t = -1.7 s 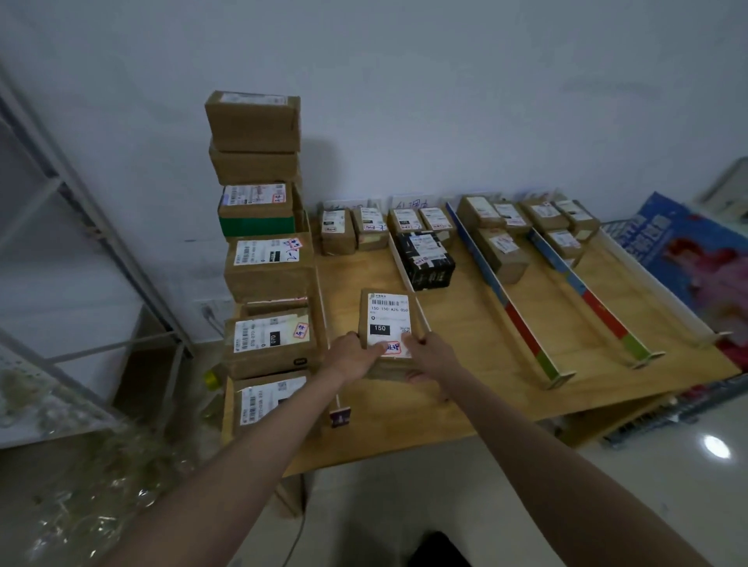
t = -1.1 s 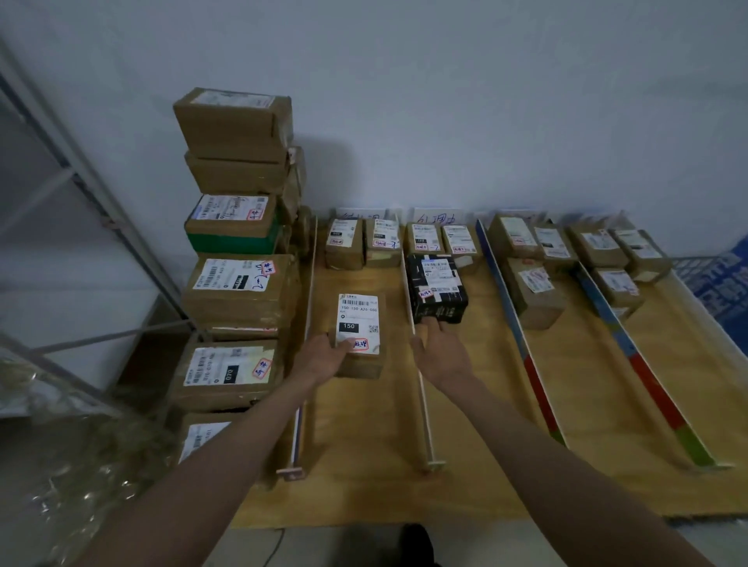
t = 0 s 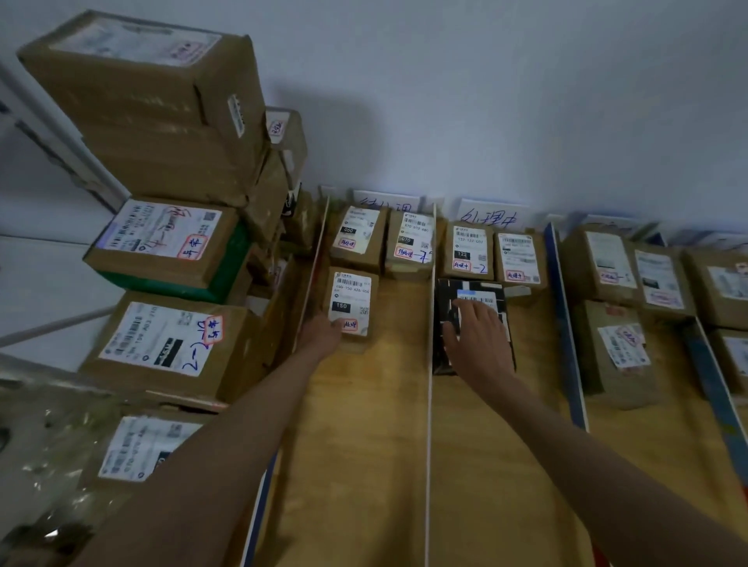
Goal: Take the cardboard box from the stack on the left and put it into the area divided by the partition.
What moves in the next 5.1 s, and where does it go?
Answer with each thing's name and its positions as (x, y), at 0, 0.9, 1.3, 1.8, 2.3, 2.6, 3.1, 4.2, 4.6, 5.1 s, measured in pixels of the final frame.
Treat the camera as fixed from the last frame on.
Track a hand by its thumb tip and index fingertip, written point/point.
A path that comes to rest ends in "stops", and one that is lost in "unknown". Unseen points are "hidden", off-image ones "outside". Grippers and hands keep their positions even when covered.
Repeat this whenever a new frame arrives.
small cardboard box with '150' label: (349, 307) (345, 294) (348, 289) stops
cardboard box marked '2-2': (173, 347) (173, 347) (173, 347) (173, 347) (173, 347) (182, 350) (183, 356) (243, 434) (376, 472) outside
left hand: (340, 319)/(329, 317) (357, 330)/(350, 304) (377, 334)/(364, 301) (262, 447)/(251, 396) (69, 397)/(75, 365) (94, 363)/(86, 329) (89, 374)/(88, 347) (143, 386)/(171, 342) (262, 448)/(280, 401) (430, 559)/(426, 490)
right hand: (449, 321)/(456, 303) (445, 318)/(457, 298) (460, 340)/(475, 314) (400, 422)/(416, 376) (222, 391)/(250, 357) (201, 360)/(228, 344) (200, 374)/(228, 354) (262, 478)/(290, 466) (407, 547)/(402, 558) outside

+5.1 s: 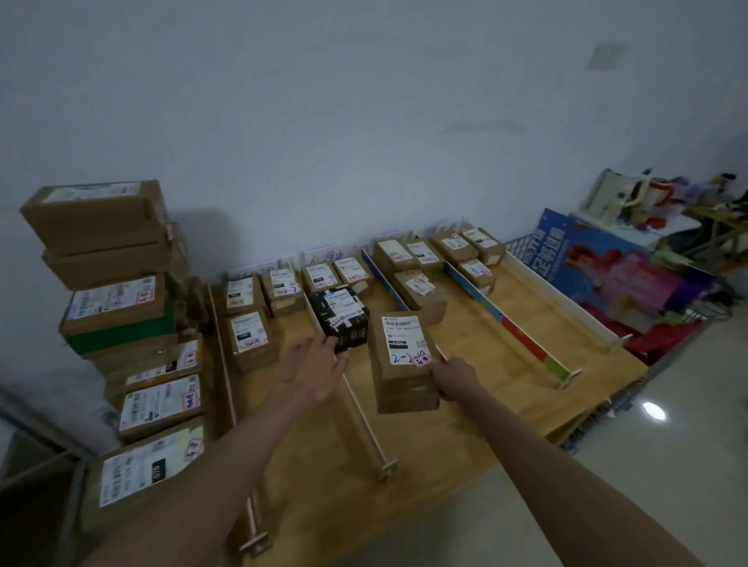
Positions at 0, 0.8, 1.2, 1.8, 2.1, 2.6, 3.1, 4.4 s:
cardboard box marked '2-2': (403, 358) (549, 333) (567, 298) (540, 273) (523, 272) (506, 277) (515, 269) (515, 273)
left hand: (347, 348)/(337, 340) (506, 323)/(489, 311) (525, 289)/(511, 288) (518, 274)/(501, 272) (515, 276)/(497, 276) (505, 280)/(488, 278) (508, 270)/(490, 270) (398, 371)/(364, 373)
right hand: (434, 359)/(434, 373) (587, 335)/(584, 351) (601, 296)/(598, 311) (566, 265)/(566, 277) (548, 265)/(549, 276) (531, 273)/(531, 282) (540, 257)/(539, 260) (436, 308)/(422, 299)

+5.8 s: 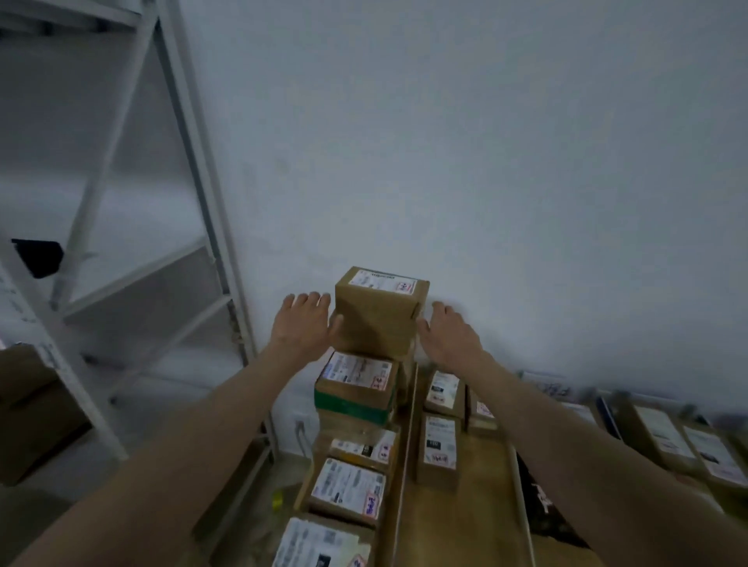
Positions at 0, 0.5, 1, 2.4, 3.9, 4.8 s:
cardboard box with long white label and red stamp: (381, 304) (383, 298) (394, 280) (586, 500) (615, 497) (616, 493)
left hand: (341, 313)/(325, 294) (354, 280)/(340, 283) (373, 248)/(359, 229) (516, 474)/(502, 449) (581, 498)/(562, 487) (588, 486)/(564, 457)
right hand: (421, 316)/(433, 310) (411, 286)/(419, 294) (423, 289)/(427, 300) (632, 531)/(625, 546) (643, 505)/(646, 530) (662, 494)/(657, 481)

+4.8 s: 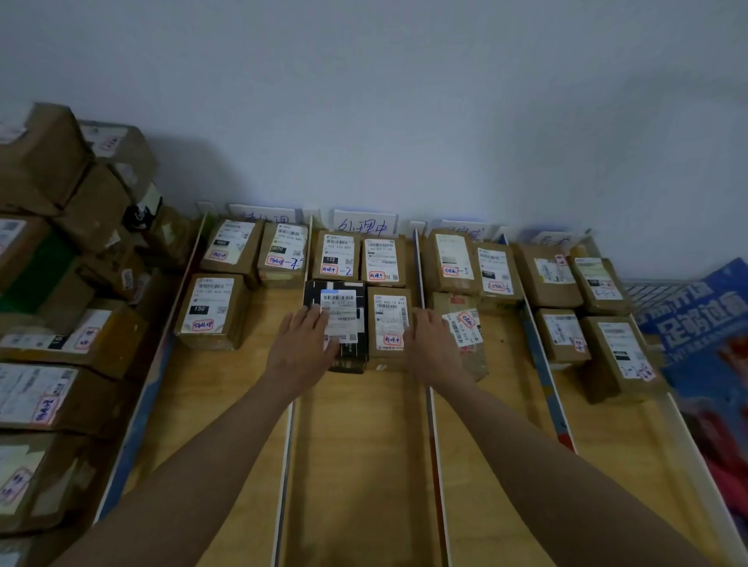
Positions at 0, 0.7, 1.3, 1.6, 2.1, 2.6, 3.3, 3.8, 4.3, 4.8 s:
cardboard box with green tape: (26, 260) (26, 260) (26, 260) (26, 260) (27, 257) outside (120, 353) (337, 446) outside outside
left hand: (336, 333)/(324, 305) (153, 469)/(132, 422) outside outside outside outside outside/(9, 283) (198, 436)/(214, 376) outside/(475, 511) (617, 504)/(588, 459)
right hand: (409, 326)/(412, 313) (298, 419)/(314, 369) (16, 370)/(64, 326) outside/(13, 289) outside/(5, 257) outside (90, 387)/(84, 405) (340, 507)/(345, 500) outside outside

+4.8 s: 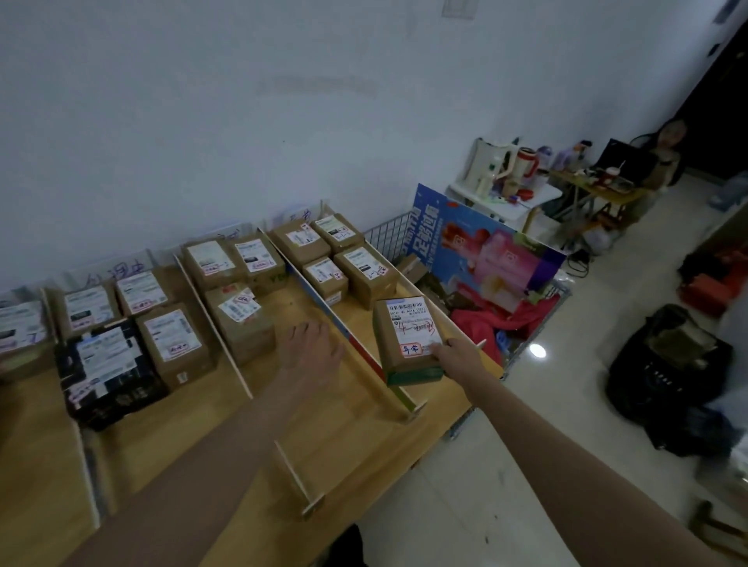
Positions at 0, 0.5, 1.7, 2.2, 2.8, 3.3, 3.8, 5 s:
cardboard box with green tape: (408, 339) (386, 305) (369, 306) (361, 310) stops
left hand: (341, 338)/(326, 328) (338, 313)/(325, 316) (363, 330)/(344, 330) (357, 336)/(344, 333) (346, 314)/(329, 315) (264, 293)/(235, 295) (48, 505)/outside outside
right hand: (434, 344)/(432, 353) (411, 304)/(406, 307) (393, 309)/(388, 310) (379, 312)/(379, 314) (384, 285)/(383, 286) (307, 258)/(295, 245) (154, 382)/(138, 358) outside

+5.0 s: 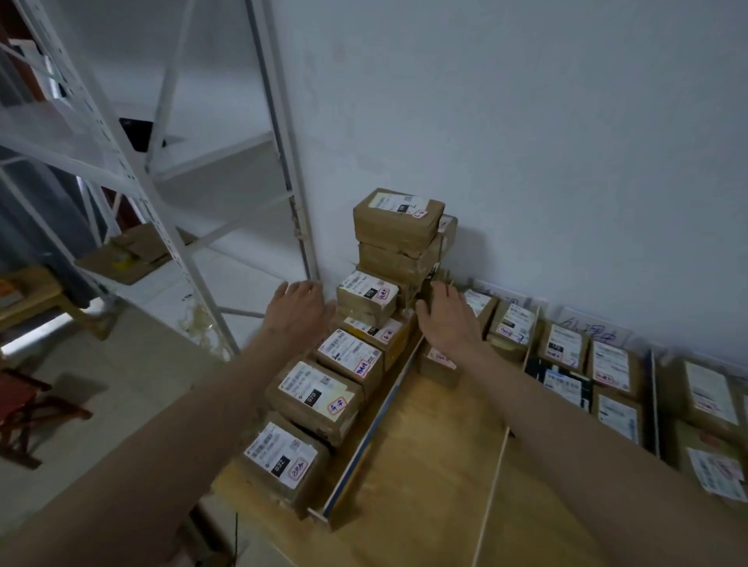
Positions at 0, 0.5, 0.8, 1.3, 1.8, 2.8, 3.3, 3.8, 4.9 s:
wide cardboard box marked '2': (399, 219) (399, 219) (399, 219) (394, 202) (385, 218) (523, 326) outside outside outside
left hand: (334, 298)/(319, 284) (354, 212)/(343, 201) (366, 201)/(355, 198) (364, 187)/(355, 190) (358, 179)/(352, 179) (461, 281)/(463, 270) (738, 548)/(713, 501) outside outside
right hand: (420, 298)/(431, 288) (431, 230)/(444, 230) (424, 209)/(435, 215) (416, 199)/(432, 199) (417, 208)/(438, 216) (541, 343)/(553, 359) outside outside outside

